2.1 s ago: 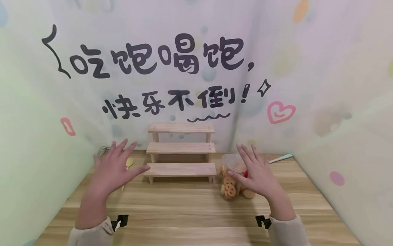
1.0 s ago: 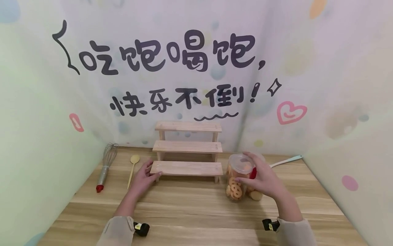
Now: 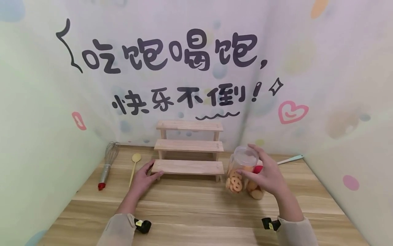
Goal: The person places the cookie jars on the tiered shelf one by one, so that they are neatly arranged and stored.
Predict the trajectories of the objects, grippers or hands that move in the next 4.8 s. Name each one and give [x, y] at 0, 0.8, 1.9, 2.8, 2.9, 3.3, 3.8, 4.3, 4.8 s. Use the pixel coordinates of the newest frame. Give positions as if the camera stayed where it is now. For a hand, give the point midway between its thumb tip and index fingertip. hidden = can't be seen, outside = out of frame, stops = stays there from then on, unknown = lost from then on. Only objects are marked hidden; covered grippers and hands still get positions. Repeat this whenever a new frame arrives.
tall clear jar of smiley cookies: [239, 170] [233, 158] [196, 118] [176, 108] stops
right hand: [242, 158] [234, 141] [198, 100] [177, 92] [177, 93] [180, 110] [182, 121] [192, 135] [231, 151]

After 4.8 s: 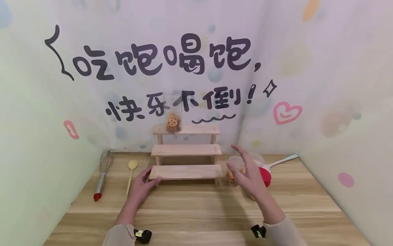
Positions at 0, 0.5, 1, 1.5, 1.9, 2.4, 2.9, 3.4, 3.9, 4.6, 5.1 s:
right hand: [229, 154] [263, 168] [265, 179] [262, 181] [260, 182] [260, 183] [261, 179] [262, 180] [261, 181] [263, 177] [262, 176]

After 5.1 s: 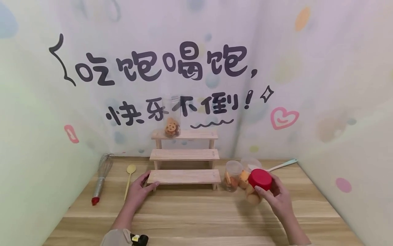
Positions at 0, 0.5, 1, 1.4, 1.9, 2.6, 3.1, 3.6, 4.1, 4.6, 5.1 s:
red-lidded cookie jar: [257, 187] [259, 182] [257, 178] [255, 174] [243, 154] [219, 139] [208, 129] [198, 127] [195, 125] stops
right hand: [259, 180] [261, 175] [258, 171] [256, 166] [245, 146] [220, 131] [208, 120] [198, 117] [195, 116] [194, 122] [194, 124]

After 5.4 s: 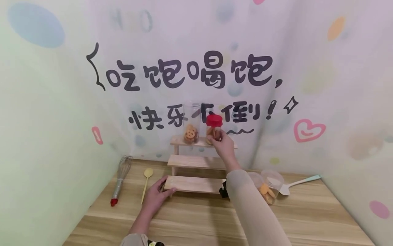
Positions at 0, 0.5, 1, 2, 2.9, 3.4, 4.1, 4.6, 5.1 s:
small clear cookie jar: [254, 184] [254, 184] [254, 184] [254, 184] [254, 190] [259, 199] [254, 203] [254, 203] [257, 202]
right hand: [211, 135] [216, 129] [218, 131] [241, 157] [245, 176] [253, 186] [255, 194] [252, 196] [256, 195]

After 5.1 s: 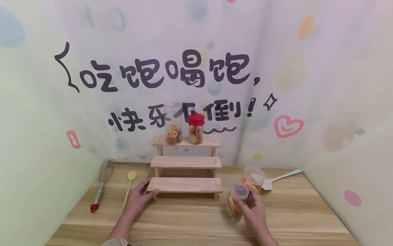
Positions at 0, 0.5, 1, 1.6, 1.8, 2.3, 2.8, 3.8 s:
small clear cookie jar: [237, 200] [237, 200] [237, 196] [232, 183] [229, 181] [226, 178] [218, 175] [201, 168]
right hand: [238, 192] [237, 192] [238, 188] [231, 177] [228, 174] [226, 171] [218, 165] [201, 159]

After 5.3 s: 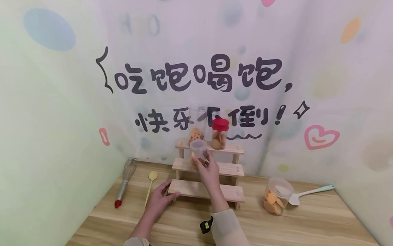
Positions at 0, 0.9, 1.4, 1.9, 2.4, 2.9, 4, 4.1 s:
right hand: [198, 153] [198, 158] [198, 158] [198, 157] [206, 153] [215, 155] [259, 167] [266, 170]

